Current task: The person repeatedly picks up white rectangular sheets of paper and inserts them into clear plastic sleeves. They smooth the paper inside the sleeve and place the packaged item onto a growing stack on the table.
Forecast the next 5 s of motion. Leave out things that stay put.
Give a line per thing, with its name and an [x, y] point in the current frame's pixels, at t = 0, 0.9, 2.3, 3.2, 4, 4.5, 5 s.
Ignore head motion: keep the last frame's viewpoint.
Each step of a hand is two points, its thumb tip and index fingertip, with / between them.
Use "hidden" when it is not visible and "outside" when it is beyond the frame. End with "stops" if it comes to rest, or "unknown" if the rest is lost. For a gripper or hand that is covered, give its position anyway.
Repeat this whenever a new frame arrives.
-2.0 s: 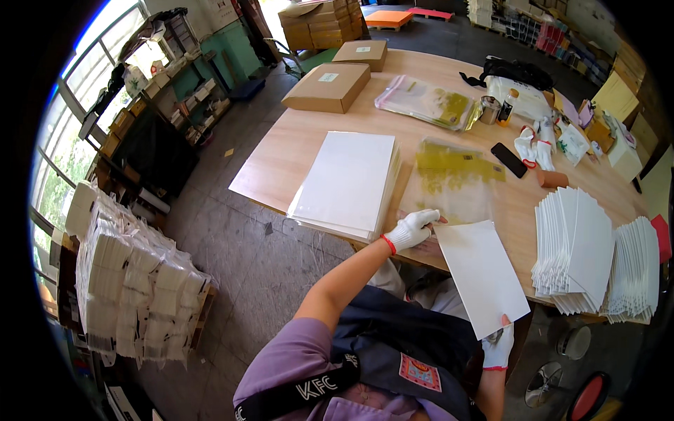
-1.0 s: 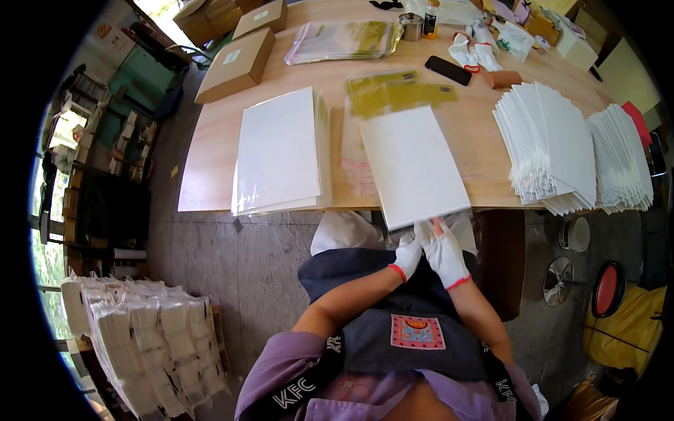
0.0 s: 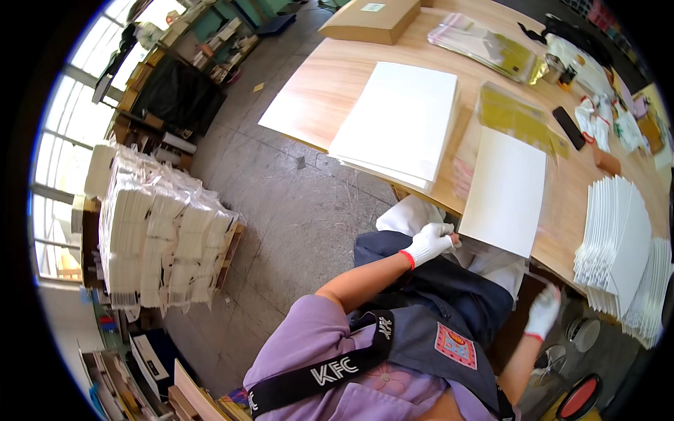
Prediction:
white paper sheet: [505, 192] [497, 197] [404, 119] stops
clear plastic sleeve: [503, 198] [497, 197] [404, 120] stops
white paper sheet: hidden hidden [630, 248] [618, 258] [529, 257] [514, 265] [535, 250]
left hand: [457, 237]/[455, 239] [450, 226]/[449, 215] [426, 225]/[438, 216] [496, 190]/[502, 184] [492, 185]/[500, 182] [483, 187]/[493, 183] [490, 203]/[509, 197]
right hand: [542, 289]/[535, 288] [523, 258]/[520, 262] [609, 271]/[614, 270] [610, 312]/[610, 299] [545, 310]/[542, 296] [535, 315]/[532, 309] [544, 300]/[541, 291]

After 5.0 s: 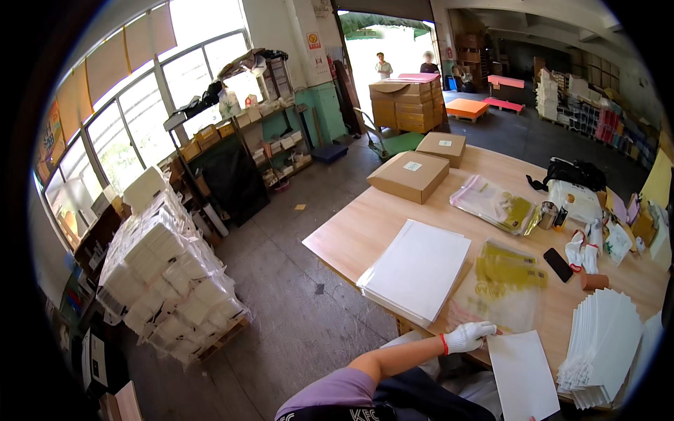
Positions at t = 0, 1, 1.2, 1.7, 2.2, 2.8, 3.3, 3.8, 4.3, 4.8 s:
white paper sheet: [522, 377] [503, 351] [505, 326] [506, 325] [496, 330] [496, 335] [499, 334] [432, 262] [428, 266] [428, 266]
clear plastic sleeve: [503, 297] [502, 340] [503, 330] [504, 330] [493, 337] [495, 337] [499, 335] [432, 262] [427, 267] [427, 267]
white paper sheet: hidden hidden hidden hidden hidden hidden hidden hidden [612, 338] [597, 320]
left hand: [480, 338]/[497, 332] [472, 390]/[477, 386] [467, 382]/[474, 380] [455, 366]/[455, 371] [439, 370]/[438, 367] [452, 362]/[452, 355] [469, 355]/[463, 344] [384, 276]/[385, 265] [335, 285]/[335, 273] [395, 350]/[408, 341]
right hand: [529, 417]/[526, 411] [492, 398]/[488, 393] [493, 381]/[485, 374] [457, 372]/[462, 370] outside [502, 388]/[507, 391] [523, 387]/[519, 388] [457, 317]/[457, 324] [516, 348]/[519, 344] [586, 342]/[592, 337]

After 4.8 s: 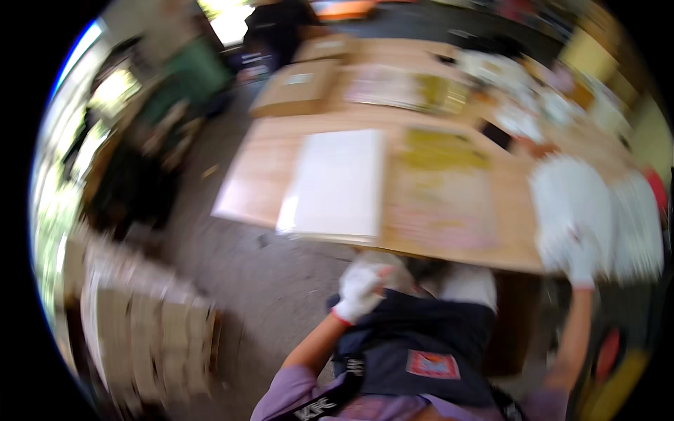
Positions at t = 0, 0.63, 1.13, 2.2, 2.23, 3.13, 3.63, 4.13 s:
white paper sheet: [579, 210] [594, 230] [604, 258] [506, 288] [507, 288] [495, 282] [480, 219] [480, 220]
clear plastic sleeve: [445, 195] [445, 195] [445, 195] [481, 198] [482, 197] [470, 214] [477, 226] [476, 226]
left hand: [374, 280]/[384, 267] [100, 264]/[84, 267] [428, 274]/[444, 255] [454, 231]/[466, 228] [455, 231]/[467, 228] [472, 278]/[476, 272] [444, 278]/[448, 279] [427, 267]/[430, 273]
right hand: [572, 233]/[576, 227] [584, 280]/[592, 266] [600, 306]/[592, 298] [525, 327]/[522, 315] [524, 326]/[521, 315] [506, 323]/[499, 318] [466, 288]/[460, 283] [438, 277]/[442, 274]

